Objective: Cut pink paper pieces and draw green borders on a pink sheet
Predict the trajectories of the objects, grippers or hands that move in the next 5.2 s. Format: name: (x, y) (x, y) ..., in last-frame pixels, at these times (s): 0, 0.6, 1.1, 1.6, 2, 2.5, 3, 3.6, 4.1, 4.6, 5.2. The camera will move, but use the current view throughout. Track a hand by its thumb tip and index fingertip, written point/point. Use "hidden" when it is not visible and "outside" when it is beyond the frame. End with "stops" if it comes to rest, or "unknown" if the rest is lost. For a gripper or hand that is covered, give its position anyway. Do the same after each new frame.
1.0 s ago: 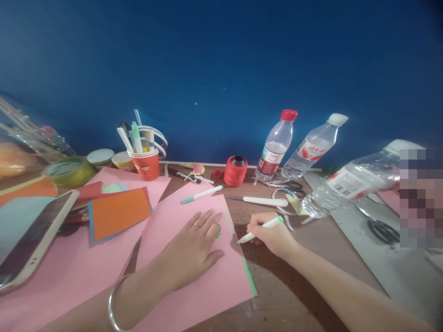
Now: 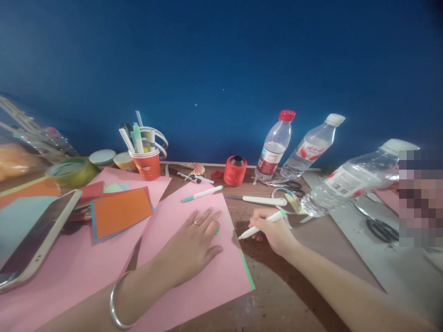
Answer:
white marker with green end: (262, 226) (259, 228) (259, 228) (259, 229) (261, 231) (261, 232) (265, 232) (269, 244) (272, 249) stops
left hand: (219, 246)/(218, 231) (217, 243)/(216, 226) (217, 242)/(216, 227) (216, 242)/(216, 227) (216, 243)/(216, 226) (216, 242)/(216, 226) (218, 245)/(216, 226) (222, 254)/(217, 225) (223, 253)/(221, 219) (222, 254)/(219, 221) (223, 253)/(219, 222)
right hand: (251, 222)/(257, 231) (248, 225)/(255, 234) (249, 224)/(255, 234) (248, 226)/(255, 235) (250, 228)/(257, 237) (250, 231)/(258, 240) (255, 229)/(259, 238) (255, 239)/(261, 253) (258, 244)/(266, 255) stops

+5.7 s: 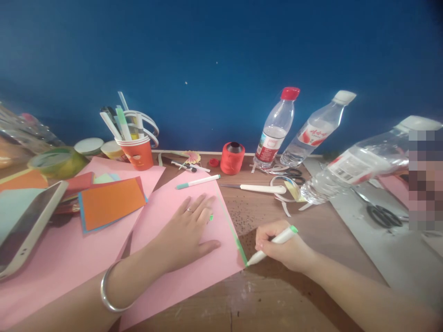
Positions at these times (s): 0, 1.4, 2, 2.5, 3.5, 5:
white marker with green end: (272, 245) (279, 218) (274, 219) (265, 230) (269, 239) (273, 257)
pink sheet with green border: (185, 252) (186, 267) (188, 259) (189, 258) (189, 261) (189, 262)
small green marker cap: (211, 218) (221, 244) (216, 232) stops
left hand: (218, 242)/(215, 212) (216, 283)/(234, 231) (222, 261)/(218, 232) stops
right hand: (257, 242)/(266, 253) (270, 207)/(266, 218) (260, 217)/(257, 215) (251, 228)/(253, 234) (256, 238)/(263, 247) (260, 261)/(273, 269)

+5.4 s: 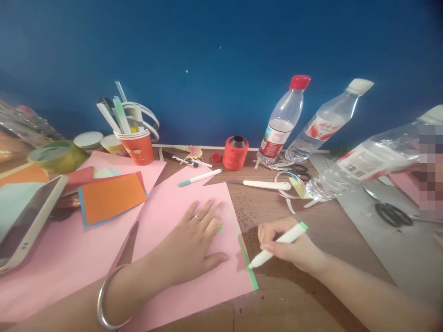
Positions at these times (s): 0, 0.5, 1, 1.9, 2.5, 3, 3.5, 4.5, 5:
white marker with green end: (278, 246) (278, 232) (278, 240) (276, 242) (273, 232) (271, 230) (273, 232) (277, 238) (276, 235)
small green marker cap: (220, 230) (223, 240) (217, 227) (218, 227) (218, 227) (218, 227) (219, 226) (225, 241) (225, 240)
left hand: (225, 257)/(220, 227) (221, 274)/(232, 235) (221, 255)/(223, 217) (223, 256)/(225, 216) (222, 255)/(224, 217) (222, 255)/(222, 221) (223, 255)/(222, 222) (227, 273)/(224, 240) (227, 274)/(225, 239)
right hand: (262, 247)/(271, 255) (257, 229)/(254, 232) (259, 240)/(268, 251) (258, 242)/(265, 252) (256, 232)/(261, 242) (254, 229)/(259, 238) (254, 230)/(260, 239) (259, 240)/(267, 250) (258, 235)/(265, 244)

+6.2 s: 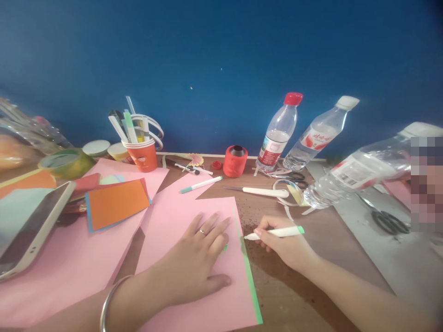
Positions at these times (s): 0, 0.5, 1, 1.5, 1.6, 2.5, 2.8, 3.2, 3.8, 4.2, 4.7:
small green marker cap: (225, 247) (226, 248) (225, 247) (225, 247) (226, 247) (225, 248) (225, 248) (225, 249) (227, 258) stops
left hand: (228, 281)/(226, 246) (227, 282)/(225, 247) (228, 281)/(225, 247) (228, 281)/(224, 248) (227, 282)/(224, 247) (227, 289)/(226, 247) (224, 292)/(225, 247) (224, 292)/(225, 246) (223, 304)/(229, 254) (223, 308)/(229, 257) (226, 311)/(230, 258)
right hand: (257, 231)/(263, 242) (256, 230)/(261, 241) (256, 230)/(260, 240) (255, 229)/(259, 239) (255, 231)/(260, 242) (257, 224)/(259, 233) (257, 231)/(263, 242) (256, 226)/(260, 236) (257, 227)/(263, 237) (257, 235)/(264, 246) (256, 229)/(262, 240)

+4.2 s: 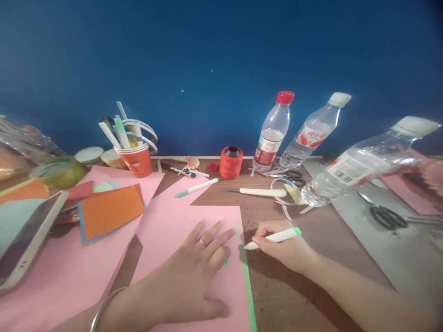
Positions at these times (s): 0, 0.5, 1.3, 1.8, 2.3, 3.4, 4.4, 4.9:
left hand: (222, 316)/(228, 261) (225, 318)/(228, 262) (226, 315)/(228, 260) (226, 317)/(228, 258) (226, 317)/(229, 260) (226, 318)/(229, 261) (226, 319)/(231, 261) outside/(231, 262)
right hand: (255, 238)/(262, 249) (254, 231)/(260, 243) (256, 232)/(262, 243) (256, 234)/(262, 244) (255, 230)/(261, 240) (256, 230)/(261, 240) (253, 227)/(258, 236) (254, 232)/(260, 241)

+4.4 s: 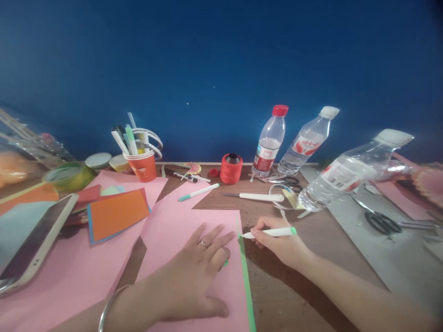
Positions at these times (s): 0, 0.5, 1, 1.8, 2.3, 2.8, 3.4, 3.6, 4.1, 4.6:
small green marker cap: (226, 264) (228, 270) (227, 268) (228, 273) stops
left hand: (226, 318)/(231, 262) (223, 331)/(232, 264) (224, 325)/(230, 265) (222, 330)/(232, 268) stops

